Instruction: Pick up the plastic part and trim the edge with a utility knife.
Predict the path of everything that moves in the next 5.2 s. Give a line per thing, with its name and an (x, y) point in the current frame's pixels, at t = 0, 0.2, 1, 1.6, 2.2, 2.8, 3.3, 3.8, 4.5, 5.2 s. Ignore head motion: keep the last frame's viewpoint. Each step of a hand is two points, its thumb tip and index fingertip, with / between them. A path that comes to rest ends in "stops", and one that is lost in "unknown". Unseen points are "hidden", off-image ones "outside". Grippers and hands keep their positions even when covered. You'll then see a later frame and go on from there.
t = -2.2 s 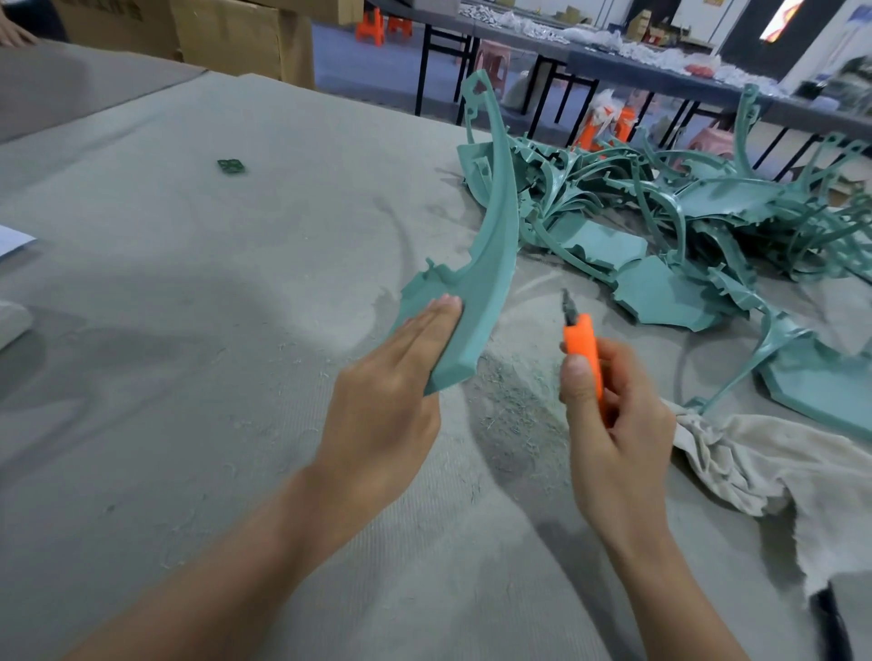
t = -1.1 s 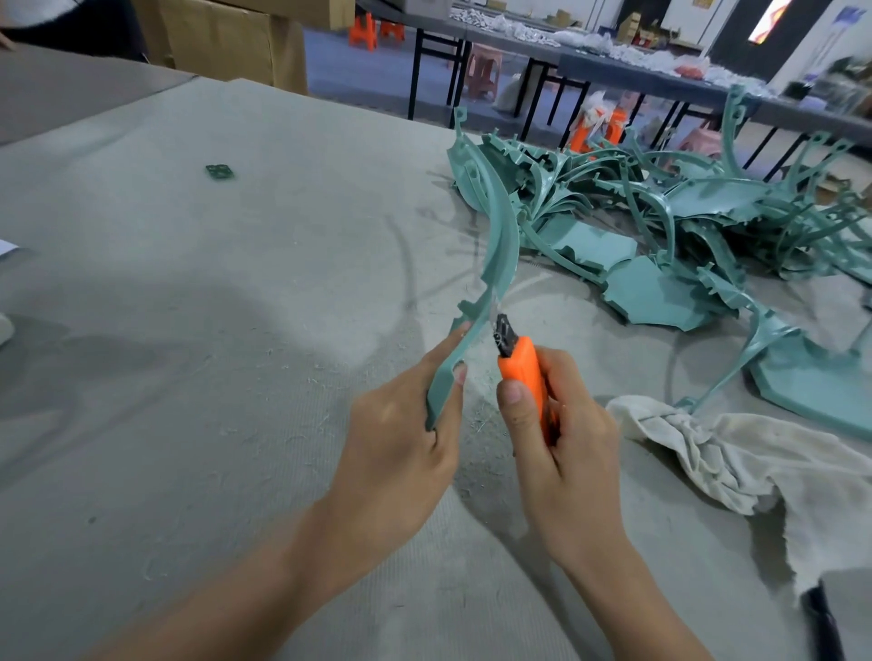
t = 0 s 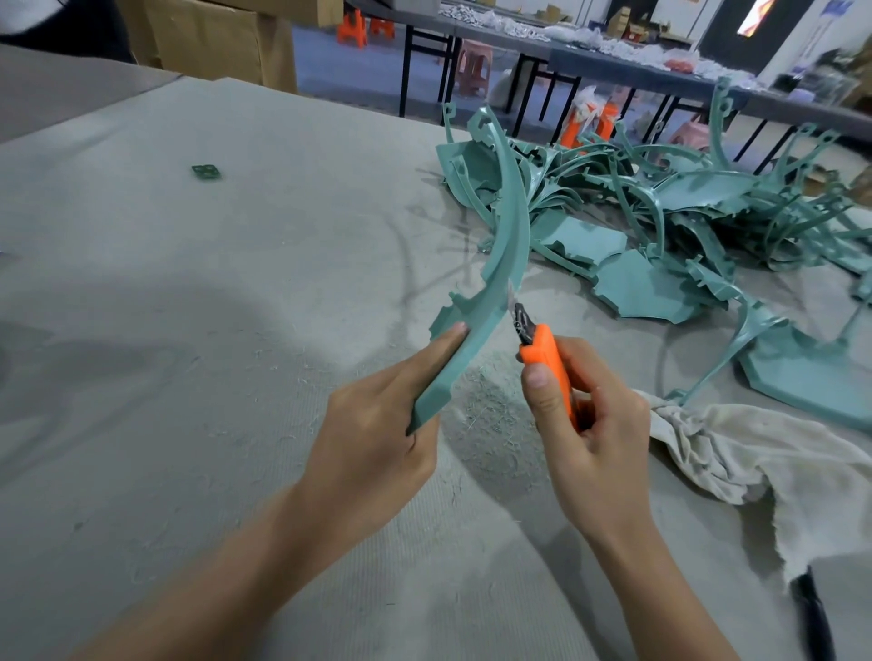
curved teal plastic part: (488, 303) (490, 305) (489, 313) (491, 310) (517, 321) (445, 284) (477, 302) (493, 308) (526, 331) (473, 298)
orange utility knife: (549, 371) (553, 366) (546, 405) (588, 392) (618, 391) (509, 416) (542, 386) (575, 367) (587, 395) (604, 380)
left hand: (436, 380)/(459, 317) (436, 394)/(461, 331) (404, 372)/(449, 327) (394, 377)/(447, 323) (418, 379)/(469, 330) (381, 370)/(406, 296) (391, 385)/(429, 312) (399, 387)/(450, 315) (439, 394)/(480, 347) (396, 371)/(427, 315)
right hand: (536, 356)/(520, 367) (541, 349)/(524, 362) (479, 385)/(525, 438) (527, 369)/(516, 354) (579, 333)/(561, 362) (481, 405)/(515, 457) (518, 366)/(545, 428) (550, 336)/(580, 412) (521, 387)/(560, 413) (558, 341)/(561, 405)

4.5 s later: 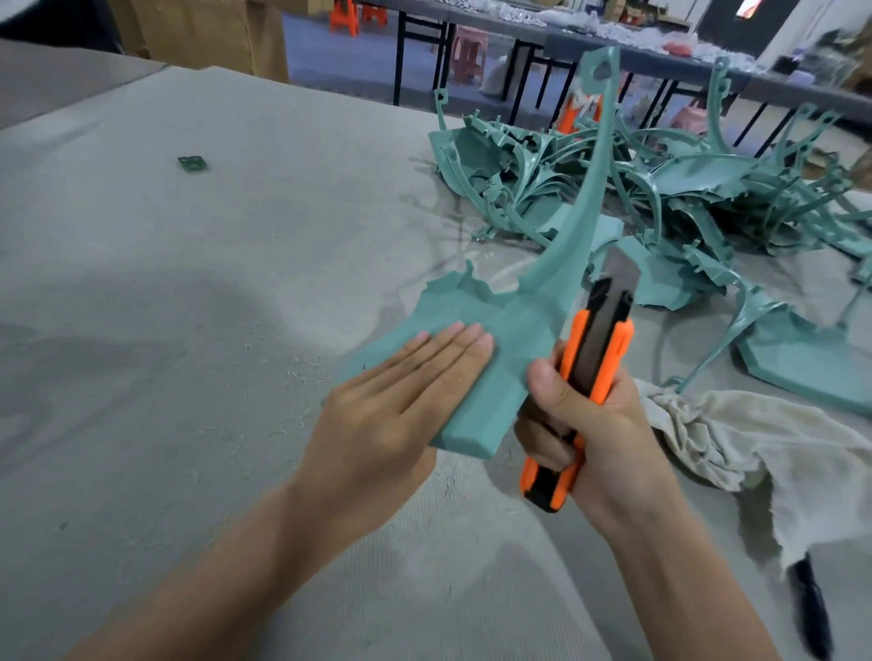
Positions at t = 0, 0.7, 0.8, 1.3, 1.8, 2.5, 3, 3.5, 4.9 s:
curved teal plastic part: (520, 320) (467, 287) (456, 279) (477, 293) (489, 302) (491, 303) (505, 321) (542, 333) (436, 412)
orange utility knife: (583, 384) (601, 368) (558, 370) (544, 377) (548, 377) (550, 375) (646, 338) (616, 372) (534, 383)
left hand: (435, 386)/(475, 338) (390, 364)/(420, 306) (389, 348)/(409, 296) (418, 356)/(434, 315) (444, 353)/(449, 314) (450, 353)/(455, 319) (422, 386)/(462, 337) (483, 424)/(487, 336) (456, 330)/(427, 427)
right hand: (516, 376)/(556, 403) (553, 329)/(558, 394) (533, 347)/(541, 404) (501, 358)/(550, 406) (505, 358)/(550, 409) (505, 354)/(550, 406) (623, 304)/(615, 380) (536, 364)/(587, 398) (510, 365)/(533, 417)

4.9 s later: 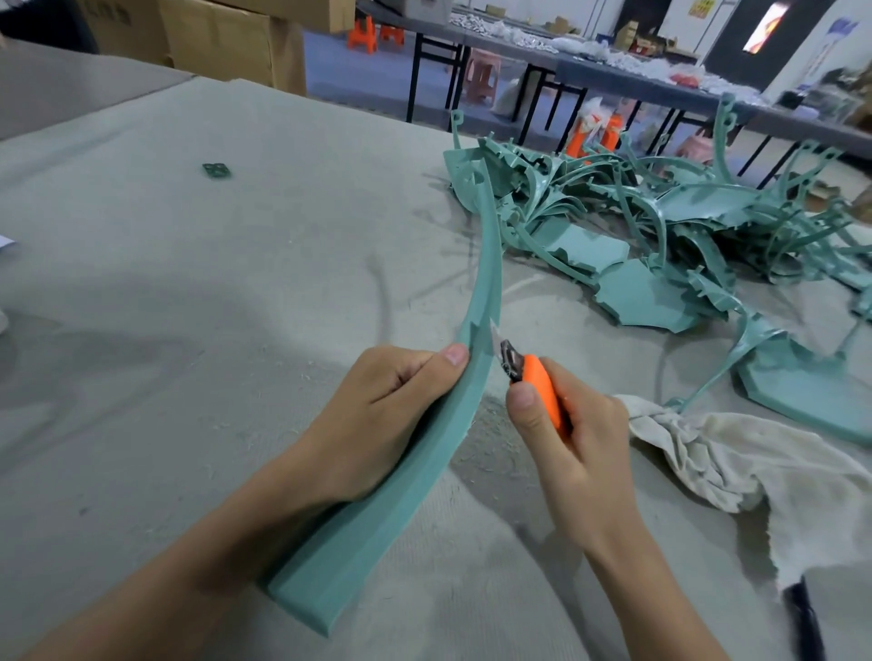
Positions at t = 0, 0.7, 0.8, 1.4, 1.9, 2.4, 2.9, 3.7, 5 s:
curved teal plastic part: (450, 416) (432, 420) (435, 420) (444, 426) (455, 444) (486, 474) (471, 455) (428, 408) (450, 428)
orange utility knife: (542, 394) (519, 423) (521, 413) (535, 398) (556, 398) (601, 373) (656, 364) (494, 419) (515, 419)
left hand: (470, 340)/(441, 429) (448, 328)/(425, 415) (450, 330)/(427, 414) (460, 334)/(436, 428) (481, 356)/(440, 443) (510, 402)/(441, 469) (489, 377)/(420, 421) (401, 305)/(441, 398) (439, 322)/(455, 424)
right hand: (521, 375)/(539, 427) (493, 415)/(519, 454) (496, 404)/(519, 448) (510, 382)/(528, 434) (534, 378)/(553, 432) (581, 345)/(590, 410) (690, 302)/(610, 353) (460, 402)/(492, 444) (481, 399)/(508, 447)

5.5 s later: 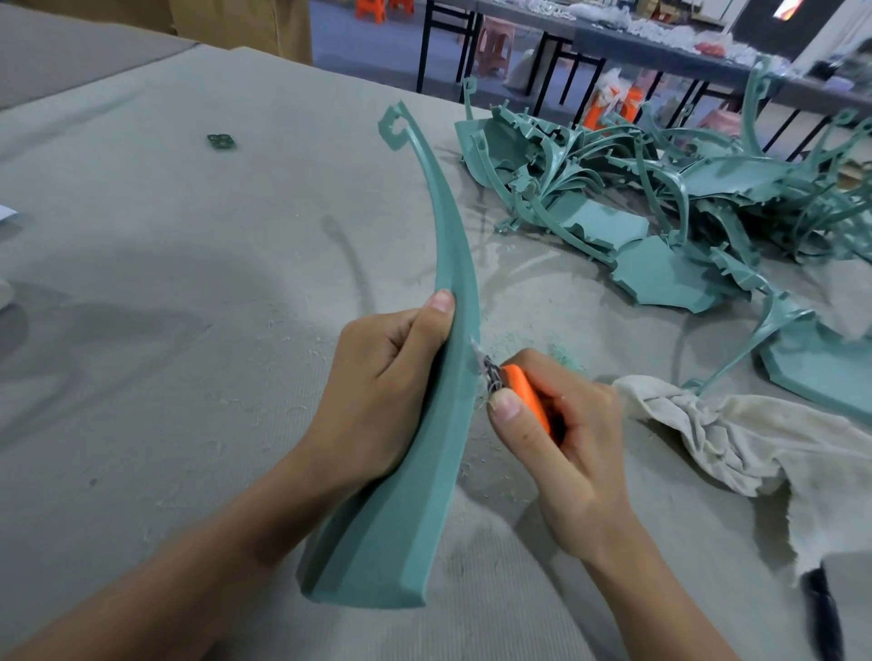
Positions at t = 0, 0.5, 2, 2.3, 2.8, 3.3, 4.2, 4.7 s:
curved teal plastic part: (448, 398) (468, 420) (444, 403) (449, 408) (457, 407) (440, 387) (424, 367) (427, 376)
orange utility knife: (527, 399) (545, 380) (625, 391) (659, 443) (659, 443) (619, 418) (531, 396) (510, 385)
left hand: (445, 287)/(456, 393) (471, 308)/(482, 411) (447, 319)/(384, 367) (449, 318)/(396, 381) (461, 311)/(410, 384) (436, 291)/(386, 359) (411, 269)/(368, 349) (414, 272)/(371, 350)
right hand: (493, 380)/(525, 431) (515, 354)/(546, 411) (569, 377)/(618, 414) (491, 364)/(492, 424) (505, 367)/(507, 413) (577, 433)/(612, 409) (533, 357)/(474, 388) (496, 362)/(466, 386)

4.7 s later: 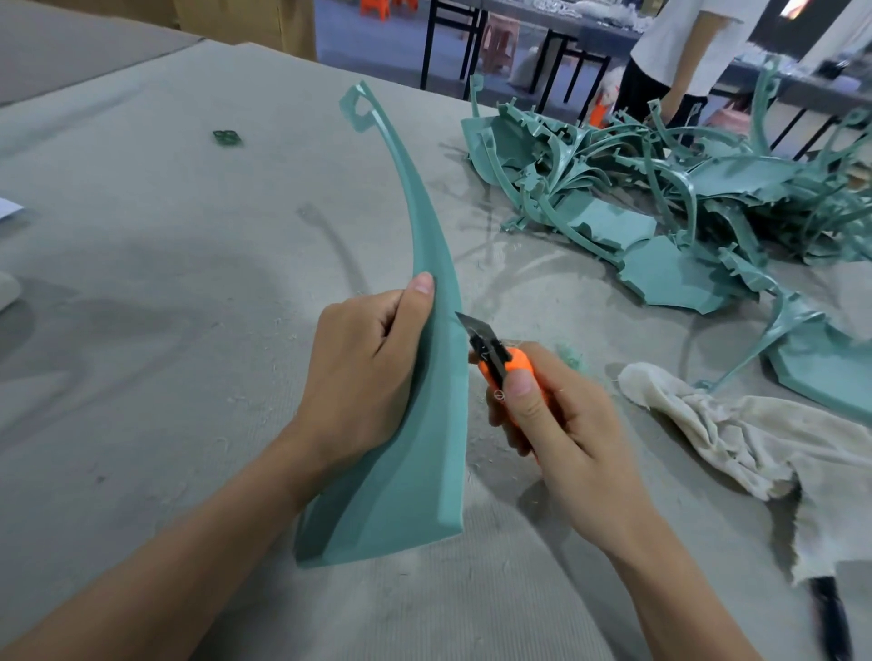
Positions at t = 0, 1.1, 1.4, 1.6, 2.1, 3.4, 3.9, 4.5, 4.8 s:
curved teal plastic part: (439, 375) (459, 393) (465, 398) (466, 405) (471, 424) (443, 376) (468, 398) (438, 382) (474, 400)
orange utility knife: (523, 386) (542, 414) (548, 418) (557, 415) (554, 415) (510, 391) (531, 368) (503, 397) (520, 370)
left hand: (426, 271)/(382, 348) (455, 292)/(412, 373) (462, 300)/(412, 376) (465, 308)/(413, 376) (479, 331)/(427, 391) (415, 269)/(411, 362) (442, 284)/(440, 381) (409, 265)/(427, 372) (444, 286)/(459, 387)
right hand: (510, 362)/(478, 385) (493, 398)/(497, 414) (500, 409)/(497, 415) (493, 413)/(518, 432) (504, 423)/(530, 433) (492, 378)/(481, 415) (517, 352)/(504, 389) (495, 379)/(471, 421) (519, 357)/(496, 401)

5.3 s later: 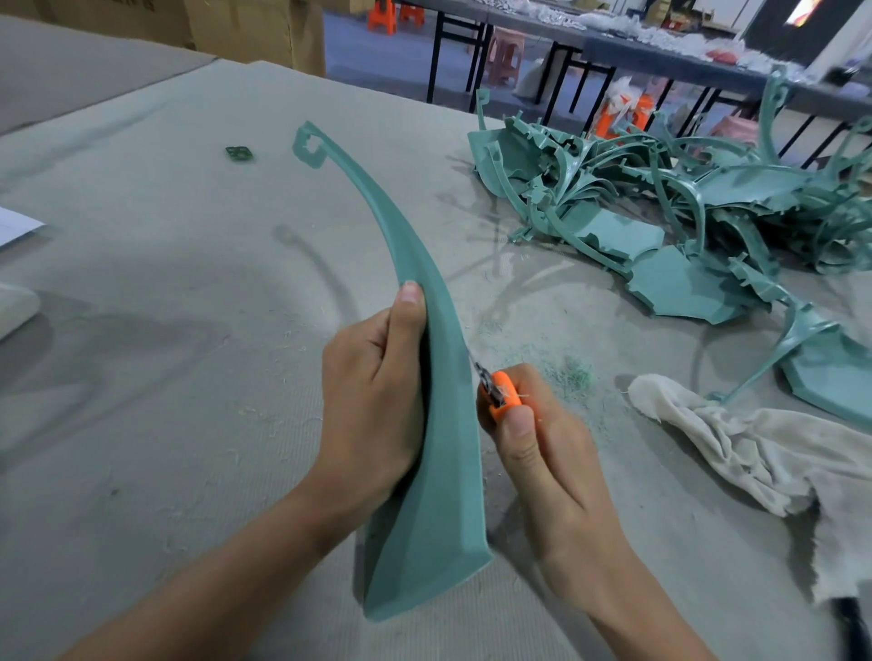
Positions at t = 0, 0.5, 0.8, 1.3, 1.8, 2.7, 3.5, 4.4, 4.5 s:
curved teal plastic part: (450, 393) (451, 397) (480, 416) (479, 417) (489, 436) (486, 435) (508, 487) (524, 523) (528, 530)
orange utility knife: (512, 408) (514, 408) (526, 385) (587, 413) (579, 424) (573, 427) (642, 400) (691, 392) (704, 391)
left hand: (408, 281)/(441, 380) (417, 290)/(449, 391) (440, 296)/(456, 395) (456, 311)/(422, 396) (481, 333)/(430, 403) (477, 340)/(429, 402) (539, 404)/(457, 444) (556, 446)/(467, 473) (559, 456)/(471, 477)
right hand: (503, 396)/(482, 436) (499, 391)/(491, 440) (520, 376)/(500, 424) (521, 401)/(502, 383) (513, 408)/(551, 444) (501, 423)/(515, 439) (581, 373)/(583, 382) (629, 341)/(645, 366) (656, 325)/(661, 358)

